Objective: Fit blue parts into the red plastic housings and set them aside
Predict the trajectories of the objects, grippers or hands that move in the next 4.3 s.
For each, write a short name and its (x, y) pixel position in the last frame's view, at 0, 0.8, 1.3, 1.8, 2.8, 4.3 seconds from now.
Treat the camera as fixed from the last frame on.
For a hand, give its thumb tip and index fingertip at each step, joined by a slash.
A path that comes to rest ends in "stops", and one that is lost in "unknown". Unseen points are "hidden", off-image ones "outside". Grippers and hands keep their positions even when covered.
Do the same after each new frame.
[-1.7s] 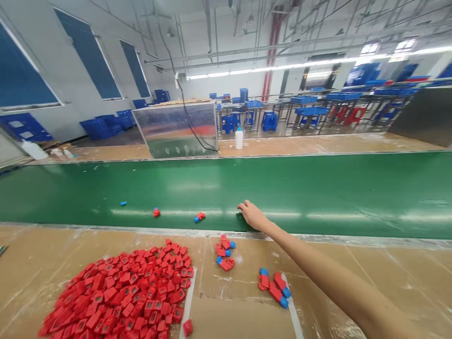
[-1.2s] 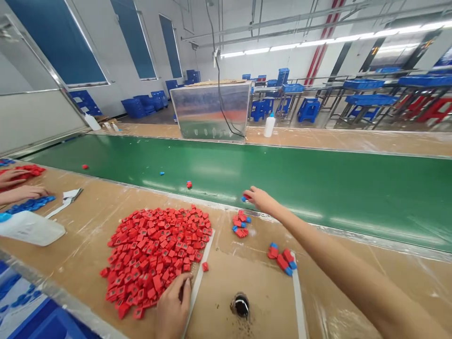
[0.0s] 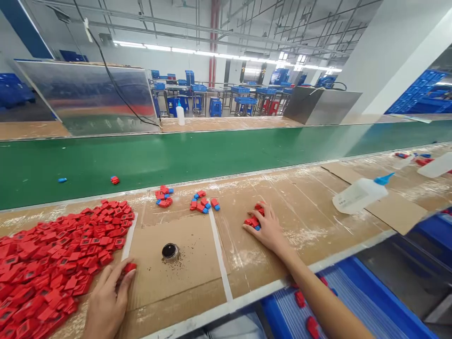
red housing with blue tip: (115, 180) (115, 180) (115, 180) (143, 174) (150, 263) (126, 296)
red square housing: (129, 268) (145, 282) (143, 282) (141, 281) (155, 283) (166, 291)
left hand: (133, 271)/(132, 260) (148, 277)/(144, 280) unknown
right hand: (245, 223)/(249, 213) (246, 213)/(247, 195) (141, 187)/(129, 188) (147, 173)/(151, 179) (175, 257)/(175, 252) (162, 289)/(156, 281)

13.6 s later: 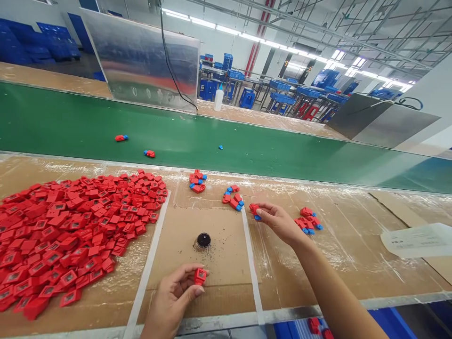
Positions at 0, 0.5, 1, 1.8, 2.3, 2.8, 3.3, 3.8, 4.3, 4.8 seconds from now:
red housing with blue tip: (255, 211) (250, 208) (247, 220) (217, 244) (215, 245) (209, 274) (206, 283) (218, 265) (276, 216) (276, 216)
red housing with blue tip: (150, 153) (150, 153) (150, 153) (150, 153) (150, 153) (150, 153) (150, 153) (150, 153) (150, 153) (198, 153)
red square housing: (200, 276) (198, 276) (200, 275) (198, 282) (198, 282) (197, 283) (194, 289) (210, 271) hidden hidden
red square housing: hidden hidden hidden hidden hidden hidden hidden hidden (141, 236) (143, 249)
left hand: (203, 283)/(203, 270) (200, 282)/(201, 268) (203, 283)/(203, 269) (203, 290)/(204, 275) (204, 290)/(205, 274) (203, 290)/(206, 272) (203, 295)/(209, 286) (197, 294)/(199, 266) (140, 241)/(138, 235) (145, 247)/(152, 245)
right hand: (256, 209)/(250, 205) (250, 205)/(250, 200) (248, 221)/(245, 214) (216, 249)/(212, 244) (215, 250)/(211, 244) (211, 280)/(206, 272) (210, 289)/(201, 292) (225, 261)/(219, 258) (248, 179)/(247, 178) (204, 163)/(212, 165)

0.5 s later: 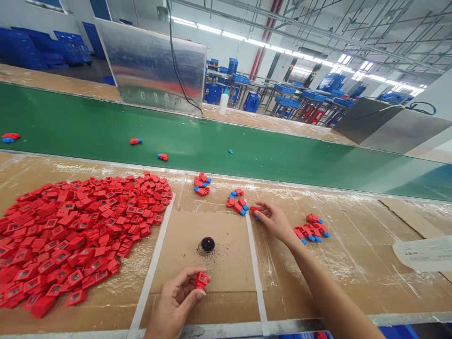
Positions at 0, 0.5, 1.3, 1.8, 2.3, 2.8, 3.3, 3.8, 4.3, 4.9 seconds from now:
red housing with blue tip: (255, 212) (251, 224) (221, 248) (219, 249) (213, 279) (209, 288) (222, 269) (282, 221) stops
red housing with blue tip: (163, 157) (163, 157) (163, 157) (163, 157) (163, 157) (163, 157) (163, 157) (163, 157) (203, 155) (217, 231)
red square housing: (202, 280) (204, 279) (202, 286) (202, 286) (201, 286) (198, 292) (214, 275) hidden hidden hidden
red square housing: hidden hidden hidden hidden hidden hidden hidden (147, 236) (147, 250) (176, 264)
left hand: (204, 285)/(205, 271) (206, 287)/(207, 272) (207, 294)/(207, 278) (207, 294)/(208, 277) (207, 294)/(210, 275) (207, 299)/(213, 290) (201, 298)/(203, 269) (145, 241)/(143, 235) (149, 247)/(156, 245) (183, 265)/(187, 250)
right hand: (255, 209)/(255, 203) (253, 226)/(250, 218) (220, 253)/(217, 247) (220, 253)/(215, 247) (215, 285)/(211, 276) (213, 293)/(204, 296) (230, 265)/(223, 262) (253, 183)/(253, 181) (209, 166)/(217, 167) (245, 224)/(239, 214)

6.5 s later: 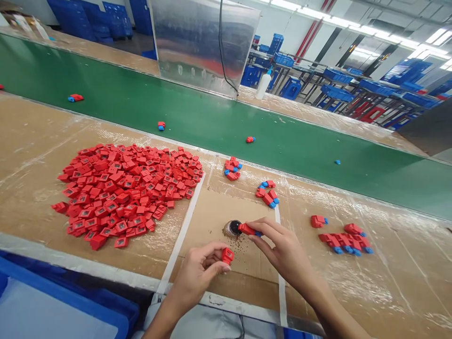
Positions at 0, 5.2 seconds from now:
red housing with blue tip: (161, 125) (283, 162)
right hand: (253, 234)/(246, 229) (276, 172)/(275, 168)

